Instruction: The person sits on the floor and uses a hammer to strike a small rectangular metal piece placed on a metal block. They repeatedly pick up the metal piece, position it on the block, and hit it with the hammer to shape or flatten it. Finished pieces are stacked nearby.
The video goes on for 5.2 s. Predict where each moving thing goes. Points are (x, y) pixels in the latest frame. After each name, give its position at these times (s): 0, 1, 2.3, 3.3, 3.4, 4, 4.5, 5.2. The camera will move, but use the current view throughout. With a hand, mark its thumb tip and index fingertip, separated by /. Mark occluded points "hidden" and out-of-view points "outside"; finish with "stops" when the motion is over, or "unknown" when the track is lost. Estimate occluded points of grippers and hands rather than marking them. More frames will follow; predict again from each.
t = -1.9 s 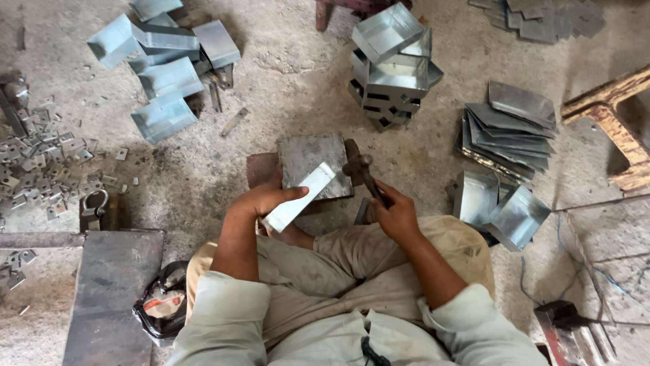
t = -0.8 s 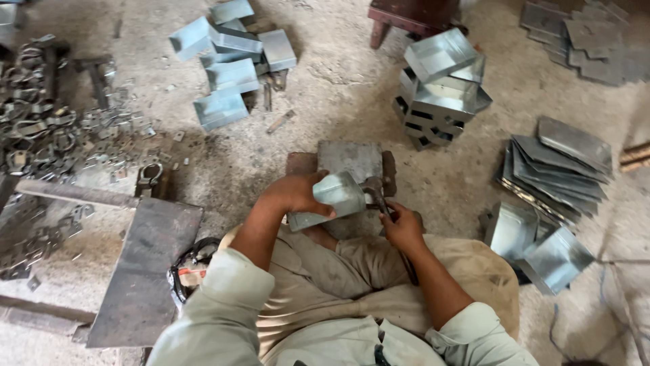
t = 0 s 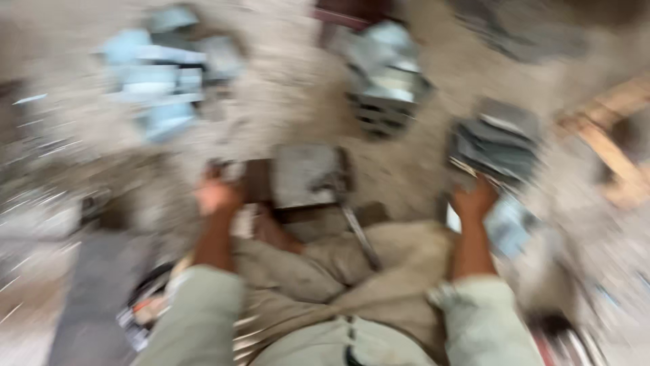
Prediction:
ball-peen hammer: (347, 213) (347, 213) (344, 178) (352, 183) (353, 186) (351, 180) (357, 180) (360, 184)
shallow galvanized metal box: (187, 112) (129, 92) stops
shallow galvanized metal box: (508, 224) (409, 152) (275, 183) (293, 169) (299, 180) (296, 176) (295, 170) (274, 179)
left hand: (241, 184)/(224, 174) (303, 185)/(303, 175) (281, 178)/(289, 169) (276, 165)/(269, 159) (282, 173)/(273, 167) (324, 199)/(288, 156) (310, 187)/(275, 152) (270, 186)/(220, 173)
right hand: (458, 178)/(482, 169) (395, 179)/(442, 151) (347, 186)/(350, 162) (359, 205)/(362, 182) (359, 203)/(362, 181) (357, 199)/(358, 177) stops

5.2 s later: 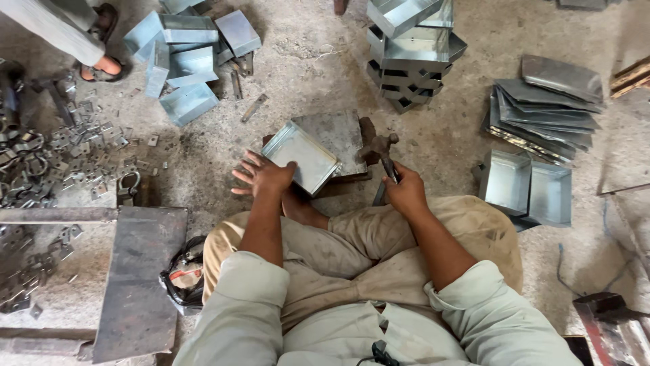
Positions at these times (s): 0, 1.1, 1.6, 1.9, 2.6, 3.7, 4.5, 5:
ball-peen hammer: (387, 164) (377, 151) (384, 141) (380, 157) (386, 139) (390, 158) (376, 174) (368, 175)
shallow galvanized metal box: (300, 159) (305, 159) (305, 158) (304, 160) (323, 164) (308, 179) (310, 183) (216, 76)
left hand: (295, 165)/(247, 152) (315, 151)/(321, 145) (315, 152)/(322, 145) (314, 157)/(320, 146) (336, 169)/(310, 135) (311, 176)/(303, 161) (312, 190)/(296, 156) (232, 99)/(204, 72)
right hand: (385, 178)/(387, 161) (382, 163)/(387, 140) (384, 159)/(390, 136) (378, 172)/(382, 151) (385, 158)/(390, 139) (391, 168)/(399, 158) (378, 186)/(382, 166) (366, 188)/(374, 165)

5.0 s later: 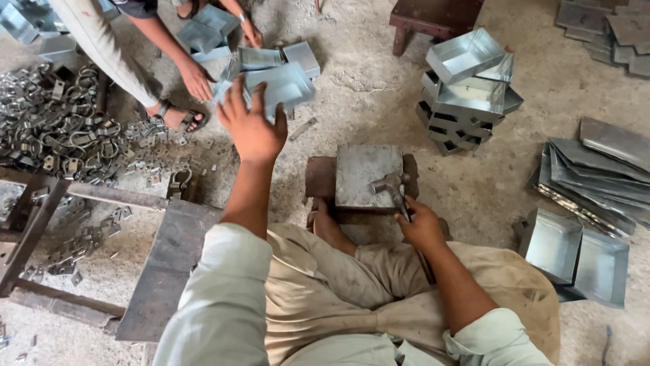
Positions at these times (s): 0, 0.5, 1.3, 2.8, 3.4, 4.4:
ball-peen hammer: (399, 201) (401, 207) (401, 207) hidden (399, 200) (414, 213)
shallow galvanized metal box: (552, 246) (552, 246) (553, 227) (357, 205) (355, 159) (350, 168)
left hand: (286, 111)/(267, 84) (312, 175)/(301, 166) (308, 171)/(303, 167) (353, 182)/(344, 179) (333, 154)/(333, 140) (355, 166)/(358, 155)
right hand: (395, 214)/(406, 192) (502, 180)/(533, 168) (507, 205)/(509, 210) (376, 230)/(377, 215) (398, 212)/(406, 199) (400, 214)/(405, 218)

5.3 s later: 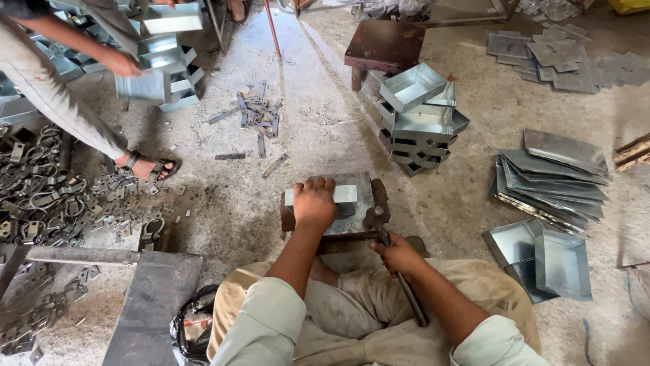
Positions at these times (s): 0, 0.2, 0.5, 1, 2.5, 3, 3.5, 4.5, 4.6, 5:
ball-peen hammer: (385, 239) (384, 238) (386, 238) (467, 174) (333, 177) (356, 167) (405, 237) (432, 190) (428, 187) (408, 226)
shallow galvanized metal box: (323, 199) (323, 199) (322, 199) (323, 199) (340, 199) (342, 198) (334, 215) (310, 222) (311, 224) (318, 220)
left hand: (327, 198)/(330, 187) (328, 197)/(329, 186) (327, 198)/(329, 185) (328, 199)/(332, 188) (326, 198)/(323, 192) (325, 195)/(321, 188) (335, 203)/(325, 185) (313, 213)/(315, 222) (312, 214)/(315, 224) (325, 227)/(308, 187)
right hand: (372, 244)/(379, 246) (371, 243)/(379, 245) (372, 241)/(380, 238) (437, 197)/(440, 186) (335, 187)/(336, 159) (353, 186)/(355, 162) (396, 240)/(397, 234) (417, 212)/(428, 185) (407, 207)/(414, 182) (403, 229)/(400, 219)

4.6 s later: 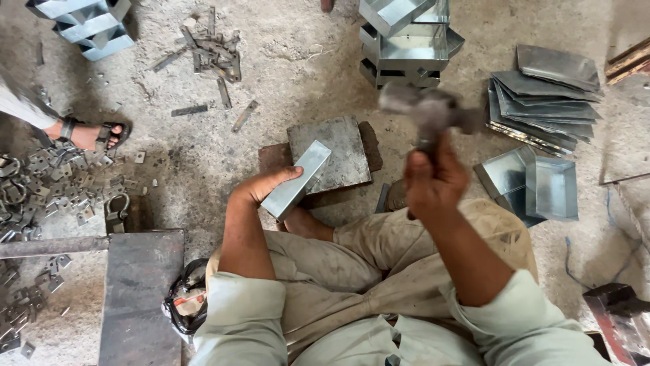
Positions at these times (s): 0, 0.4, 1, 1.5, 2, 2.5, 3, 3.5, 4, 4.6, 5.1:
ball-peen hammer: (429, 132) (400, 173) (398, 175) (401, 167) (370, 152) (377, 143) (372, 153) (376, 166) (379, 170) (394, 165) (365, 149)
shallow galvanized metal box: (297, 180) (304, 177) (314, 168) (290, 163) (301, 166) (302, 164) (303, 165) (318, 164) (320, 163) (311, 179) (299, 182)
left hand: (297, 170)/(301, 178) (313, 184)/(288, 140) (303, 179)/(296, 135) (294, 157)/(299, 142) (307, 162)/(314, 148) (307, 162)/(314, 149) (309, 163)/(317, 147) (331, 178)/(306, 135) (323, 195)/(310, 136) (319, 197)/(296, 143) (305, 168)/(304, 176)
right hand: (407, 159)/(415, 129) (397, 177)/(393, 166) (394, 178)/(391, 170) (396, 180)/(403, 155) (375, 165)/(379, 131) (377, 162)/(384, 132) (373, 169)/(375, 140) (377, 181)/(381, 156) (379, 185)/(382, 163) (393, 182)/(399, 163) (368, 171)/(373, 145)

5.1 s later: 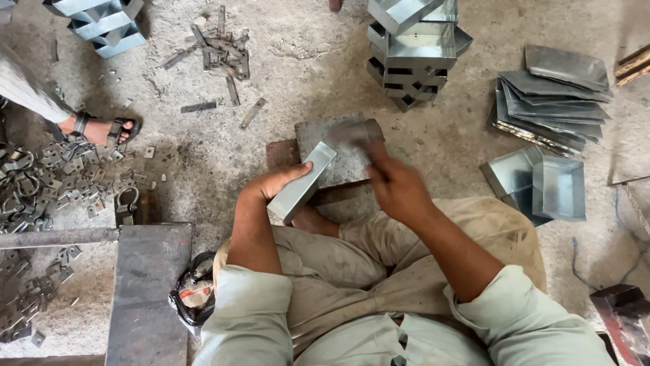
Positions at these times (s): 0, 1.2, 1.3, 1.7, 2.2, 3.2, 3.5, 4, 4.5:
ball-peen hammer: (368, 148) (375, 182) (376, 182) (373, 182) (383, 156) (372, 181) (377, 182) (369, 178) (369, 178)
shallow galvanized metal box: (303, 182) (311, 143) (312, 143) (312, 143) (312, 144) (310, 160) (309, 185) (186, 94) (142, 84)
left hand: (309, 168)/(308, 176) (332, 180)/(281, 130) (332, 179)/(280, 132) (331, 181)/(282, 134) (330, 182)/(282, 133) (320, 189)/(288, 139) (316, 207)/(302, 161) (264, 157)/(244, 142) (277, 183)/(268, 176)
right hand: (370, 169)/(376, 145) (373, 186)/(371, 171) (373, 186)/(373, 170) (371, 188)/(368, 175) (377, 174)/(377, 153) (373, 194)/(373, 184) (371, 191)/(381, 168) (364, 184)/(369, 166) (423, 146)/(443, 134)

